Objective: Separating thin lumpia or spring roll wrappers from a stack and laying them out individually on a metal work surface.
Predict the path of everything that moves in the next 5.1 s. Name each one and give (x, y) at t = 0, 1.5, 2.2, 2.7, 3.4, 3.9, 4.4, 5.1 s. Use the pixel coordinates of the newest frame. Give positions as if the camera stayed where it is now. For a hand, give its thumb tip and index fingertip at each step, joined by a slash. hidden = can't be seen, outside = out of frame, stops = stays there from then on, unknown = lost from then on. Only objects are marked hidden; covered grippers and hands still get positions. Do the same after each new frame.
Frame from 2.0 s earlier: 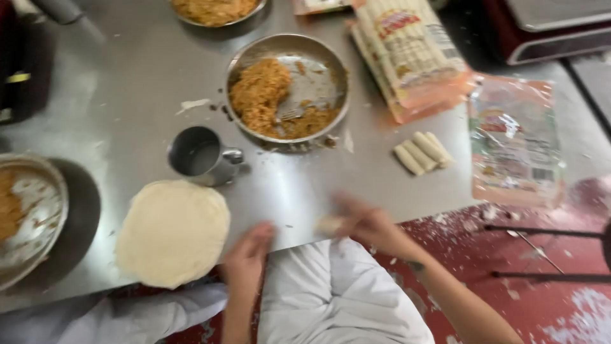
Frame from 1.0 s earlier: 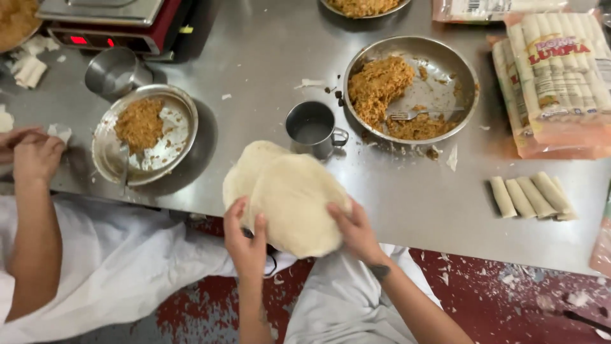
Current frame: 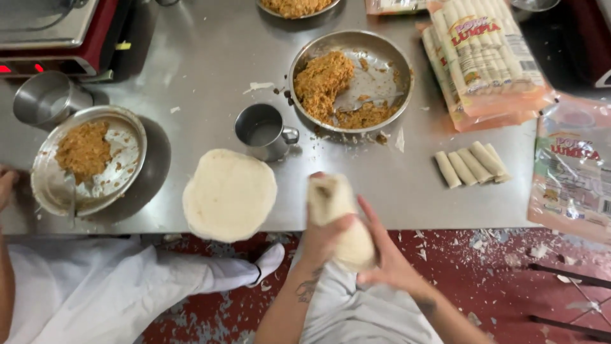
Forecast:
small bunch of round wrappers: (340, 222) (349, 241) (355, 244) (350, 222) (359, 301) (339, 276) (352, 291) (355, 217)
round wrapper layer: hidden hidden hidden hidden hidden (304, 308) (203, 235) (219, 192)
left hand: (352, 218)/(323, 177) (330, 292)/(305, 187) (374, 247)/(362, 217) (342, 207)/(324, 179) (363, 316)/(357, 314) (265, 318)/(265, 322) (143, 228)/(132, 227) (397, 253)/(386, 236)
right hand: (356, 281)/(359, 197) (399, 257)/(393, 237) (347, 296)/(335, 261) (380, 250)/(382, 211) (371, 279)/(356, 270) (363, 266)/(355, 266) (361, 267)/(352, 262) (404, 235)/(395, 225)

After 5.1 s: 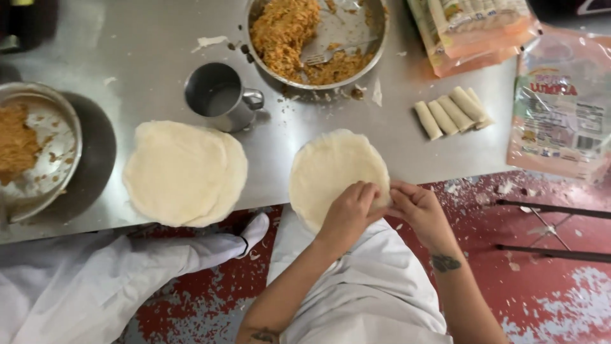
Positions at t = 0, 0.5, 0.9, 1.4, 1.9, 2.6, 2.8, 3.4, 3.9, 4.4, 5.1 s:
small bunch of round wrappers: (338, 179) (340, 177) (347, 185) (387, 173) (188, 168) (188, 168) (188, 168) (188, 168) (188, 168) (188, 168) hidden
thin lumpia wrapper: hidden hidden hidden (228, 206) (160, 236) (324, 150) (327, 149) (333, 168) (328, 155) (160, 272) (339, 216)
thin lumpia wrapper: hidden hidden hidden hidden hidden hidden hidden hidden (379, 154) (244, 160) (190, 168)
left hand: (385, 210)/(372, 195) (348, 181)/(350, 176) (349, 173)/(342, 165) (194, 217)/(192, 210) (173, 262)/(169, 250) (349, 181)/(345, 169) (355, 182)/(349, 169) (335, 170)/(330, 167) (305, 159)/(306, 156) (126, 289)/(135, 290) (306, 204)/(304, 198)
right hand: (391, 191)/(381, 183) (387, 194)/(388, 175) (370, 180)/(374, 162) (425, 158)/(420, 169) (271, 170)/(269, 139) (362, 184)/(367, 164) (358, 185)/(365, 165) (374, 173)/(375, 168) (405, 155)/(401, 153) (266, 174)/(245, 148) (366, 186)/(367, 180)

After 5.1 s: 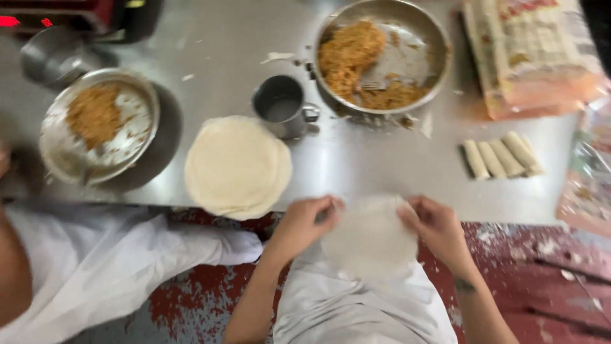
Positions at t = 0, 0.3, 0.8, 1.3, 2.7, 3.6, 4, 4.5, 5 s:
thin lumpia wrapper: (370, 237) (381, 182) (379, 176) (368, 189) (373, 178) stops
metal fork: (390, 83) (390, 83) (390, 83) (390, 83) (395, 80) (395, 102) (411, 113) (404, 192) (423, 118)
left hand: (342, 218)/(340, 212) (366, 163)/(364, 142) (354, 219)/(371, 199) (369, 234)/(382, 199) (387, 184)/(381, 156) (388, 182)/(381, 156) (381, 189)/(376, 160) (350, 204)/(357, 177) (361, 203)/(358, 196)
right hand: (401, 213)/(403, 207) (406, 166)/(405, 149) (287, 122)/(284, 107) (281, 123)/(288, 126) (418, 70)/(416, 73) (412, 101)/(398, 98) (421, 121)/(408, 111) (407, 193)/(404, 191) (436, 131)/(432, 126)

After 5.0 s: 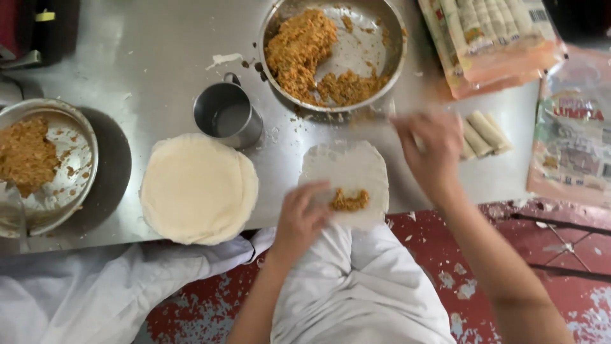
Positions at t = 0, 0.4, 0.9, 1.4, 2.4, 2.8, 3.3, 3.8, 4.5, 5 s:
thin lumpia wrapper: (345, 184) (345, 181) (346, 178) (346, 180) (340, 171) (339, 163) (342, 158) (337, 146) (339, 208) (484, 134)
metal fork: (387, 118) (369, 73) stops
left hand: (334, 216)/(331, 208) (354, 206)/(348, 181) (326, 192)/(331, 184) (330, 189)/(305, 171) (340, 193)/(340, 177) (339, 179)/(340, 168) (332, 164)/(336, 155) (335, 153)/(335, 148) (340, 207)/(338, 187) (244, 199)/(237, 188)
right hand: (401, 131)/(396, 127) (354, 196)/(350, 174) (372, 181)/(370, 180) (369, 180)/(381, 180) (345, 192)/(343, 179) (352, 176)/(350, 165) (349, 157)/(341, 148) (346, 154)/(339, 144) (355, 217)/(347, 208) (456, 148)/(492, 120)

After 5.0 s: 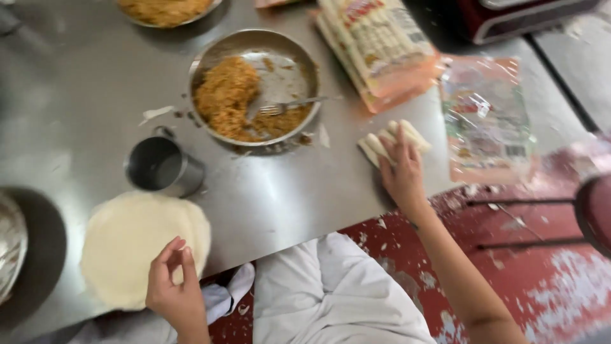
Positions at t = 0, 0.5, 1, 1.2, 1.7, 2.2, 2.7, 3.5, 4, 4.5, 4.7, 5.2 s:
thin lumpia wrapper: (145, 248) (226, 261) (293, 207) (285, 207) (287, 212) (283, 209) (292, 204) (289, 208) (289, 212) stops
metal fork: (288, 104) (288, 104) (288, 104) (288, 104) (288, 104) (288, 104) (288, 104) (285, 132) (281, 125) (309, 207) (335, 210) (270, 161)
left hand: (189, 248)/(179, 238) (212, 255)/(218, 249) (259, 211)/(249, 210) (297, 228)/(271, 196) (316, 252)/(308, 222) (304, 239)/(258, 216) (299, 231)/(258, 210) (302, 213)/(288, 196) (302, 211)/(288, 198) (278, 255)/(265, 221) (288, 256)/(267, 224) (248, 184)/(239, 170)
right hand: (380, 154)/(399, 126) (266, 256)/(264, 196) (287, 171)/(290, 160) (299, 199)/(286, 177) (125, 201)/(158, 187) (231, 187)/(222, 180) (277, 172)/(261, 168) (298, 128)/(290, 127) (283, 137)/(273, 133) (315, 209)/(305, 201) (338, 214)/(334, 209) (279, 162)/(276, 159)

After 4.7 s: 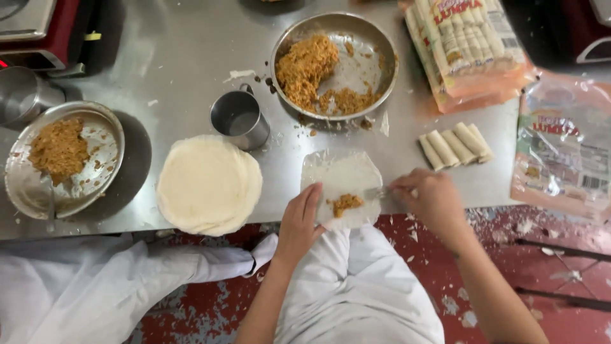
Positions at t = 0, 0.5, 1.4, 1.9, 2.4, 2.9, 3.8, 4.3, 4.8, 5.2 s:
thin lumpia wrapper: (342, 189) (338, 186) (341, 189) (333, 174) (336, 180) (338, 181) (335, 174) (336, 174) (336, 167) (335, 160)
metal fork: (386, 192) (334, 134) (366, 183) (360, 84) stops
left hand: (329, 224)/(320, 187) (310, 149)/(305, 134) (336, 222)/(328, 188) (344, 189)/(340, 170) (320, 191)/(323, 186) (325, 187)/(319, 173) (340, 197)/(342, 188) (334, 191)/(335, 184) (330, 176)/(332, 167) (326, 167)/(327, 157)
right hand: (388, 196)/(385, 191) (343, 135)/(341, 132) (372, 191)/(369, 186) (353, 179)/(345, 155) (366, 182)/(356, 181) (358, 181)/(360, 180) (346, 187)/(349, 185) (346, 186)/(339, 177) (345, 172)/(345, 165) (343, 161)/(338, 157)

